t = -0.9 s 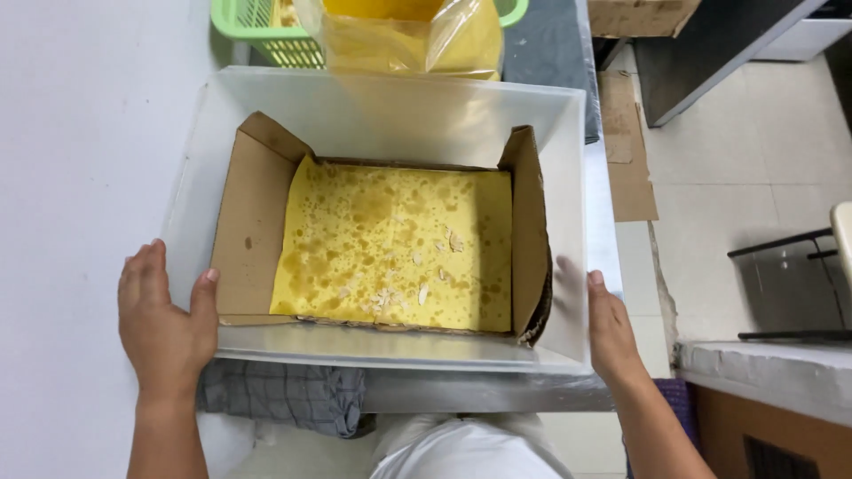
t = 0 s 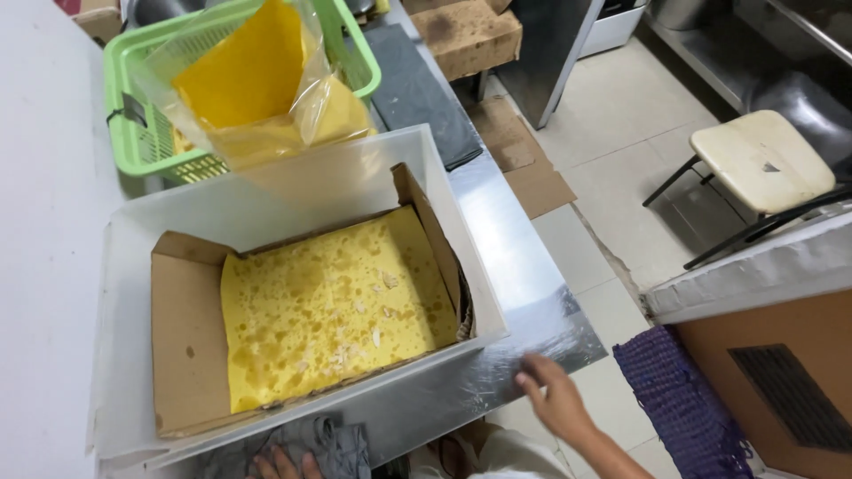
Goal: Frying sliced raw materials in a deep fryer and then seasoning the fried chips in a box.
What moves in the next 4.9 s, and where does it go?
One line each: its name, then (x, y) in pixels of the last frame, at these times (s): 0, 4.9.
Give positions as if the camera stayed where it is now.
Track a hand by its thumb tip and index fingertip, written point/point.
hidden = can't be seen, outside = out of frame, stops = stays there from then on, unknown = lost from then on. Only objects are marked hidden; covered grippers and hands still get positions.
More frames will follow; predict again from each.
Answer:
right hand: (518, 380)/(518, 356) outside

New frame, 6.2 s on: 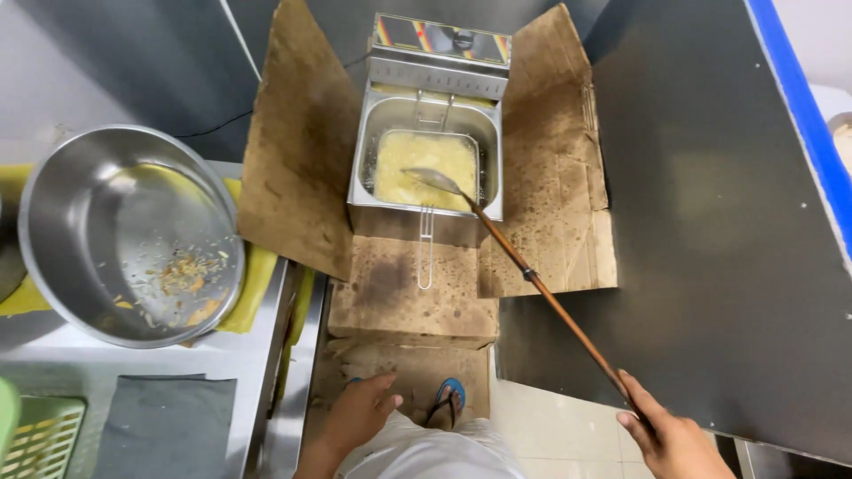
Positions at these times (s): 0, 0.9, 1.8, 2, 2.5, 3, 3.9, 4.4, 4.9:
mesh skimmer with long wooden handle: (527, 273) (528, 245) (519, 236) (534, 237) (511, 227) (530, 219) (501, 221) (489, 200) (521, 228)
left hand: (399, 398)/(395, 377) (423, 313)/(417, 291) (422, 280)/(411, 273) (428, 281)/(421, 278) (426, 279)/(424, 272) (423, 281)/(425, 280) stops
right hand: (624, 417)/(625, 370) (631, 392)/(628, 344) (599, 386)/(601, 342) (634, 407)/(639, 357) (604, 368)/(600, 325) (616, 381)/(619, 336) (605, 363)/(592, 317) (591, 350)/(567, 298) (627, 390)/(626, 338)

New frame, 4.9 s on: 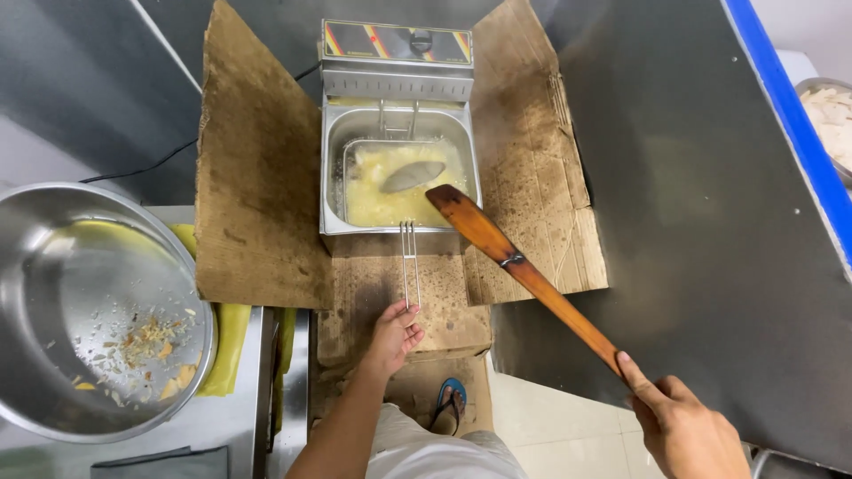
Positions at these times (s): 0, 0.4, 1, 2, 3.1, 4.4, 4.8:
mesh skimmer with long wooden handle: (511, 259) (480, 256) (495, 255) (526, 279) (541, 255) (514, 261) (533, 265)
right hand: (633, 405)/(627, 352) (571, 391)/(571, 345) (592, 400)/(593, 352) (646, 440)/(644, 383) (689, 423)/(678, 357) (642, 388)/(629, 342) (675, 424)/(668, 366)

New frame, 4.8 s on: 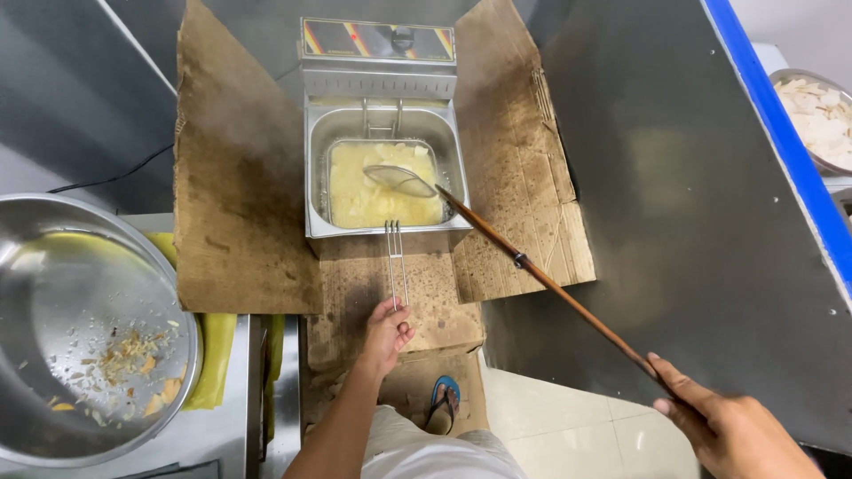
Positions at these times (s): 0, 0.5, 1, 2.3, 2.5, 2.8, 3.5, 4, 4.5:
mesh skimmer with long wooden handle: (520, 259) (489, 260) (479, 268) (484, 262) (492, 249) (469, 251) (482, 248) (473, 256) (475, 252)
right hand: (665, 410)/(655, 352) (612, 385)/(601, 339) (623, 396)/(598, 342) (606, 395)/(598, 345) (609, 390)/(603, 339) (572, 373)/(563, 330) (592, 382)/(584, 330) (566, 387)/(563, 340) (555, 389)/(556, 346)

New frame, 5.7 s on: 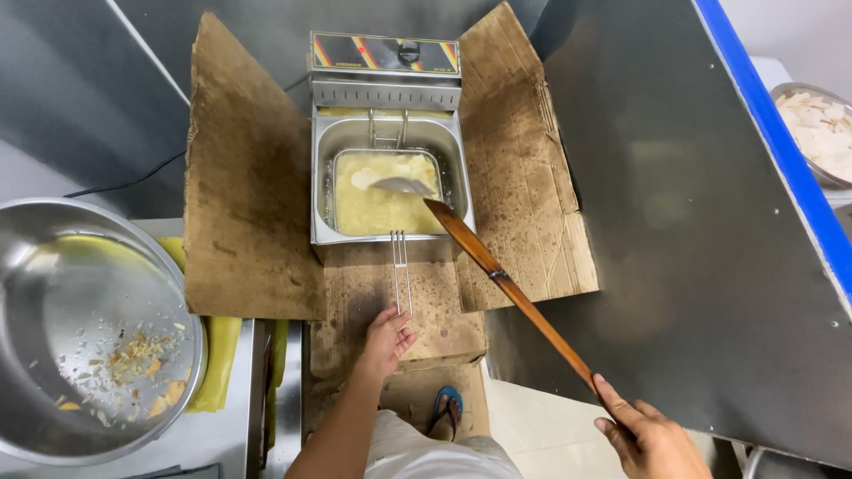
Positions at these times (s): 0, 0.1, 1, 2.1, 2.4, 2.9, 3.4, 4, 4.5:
mesh skimmer with long wooden handle: (497, 273) (492, 264) (518, 291) (487, 280) (452, 282) (451, 283) (481, 290) (476, 280) (471, 290)
left hand: (409, 314)/(401, 308) (408, 316)/(399, 309) (349, 415)/(358, 428) (329, 413)/(322, 406) (341, 403)/(330, 400) (344, 399)/(337, 393) (396, 317)/(395, 313) (394, 318)/(399, 314) (401, 316)/(409, 313)
right hand: (601, 425)/(601, 373) (588, 405)/(587, 359) (587, 372)/(574, 331) (594, 400)/(592, 352) (546, 375)/(545, 336) (535, 398)/(535, 359) (587, 418)/(584, 376) (583, 412)/(582, 369) (567, 427)/(567, 381)

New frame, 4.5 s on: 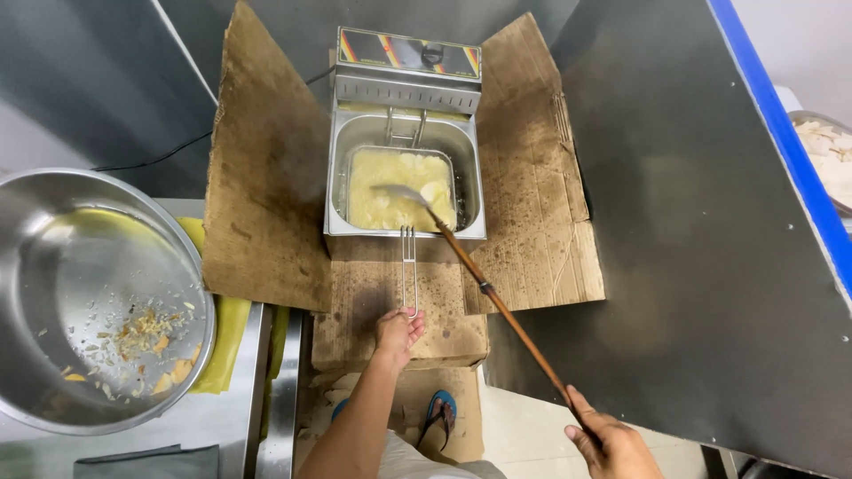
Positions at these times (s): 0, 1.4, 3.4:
mesh skimmer with long wooden handle: (486, 287) (322, 240) outside
left hand: (408, 313)/(416, 310) outside outside
right hand: (570, 432)/(572, 386) (465, 364)/(465, 340) outside

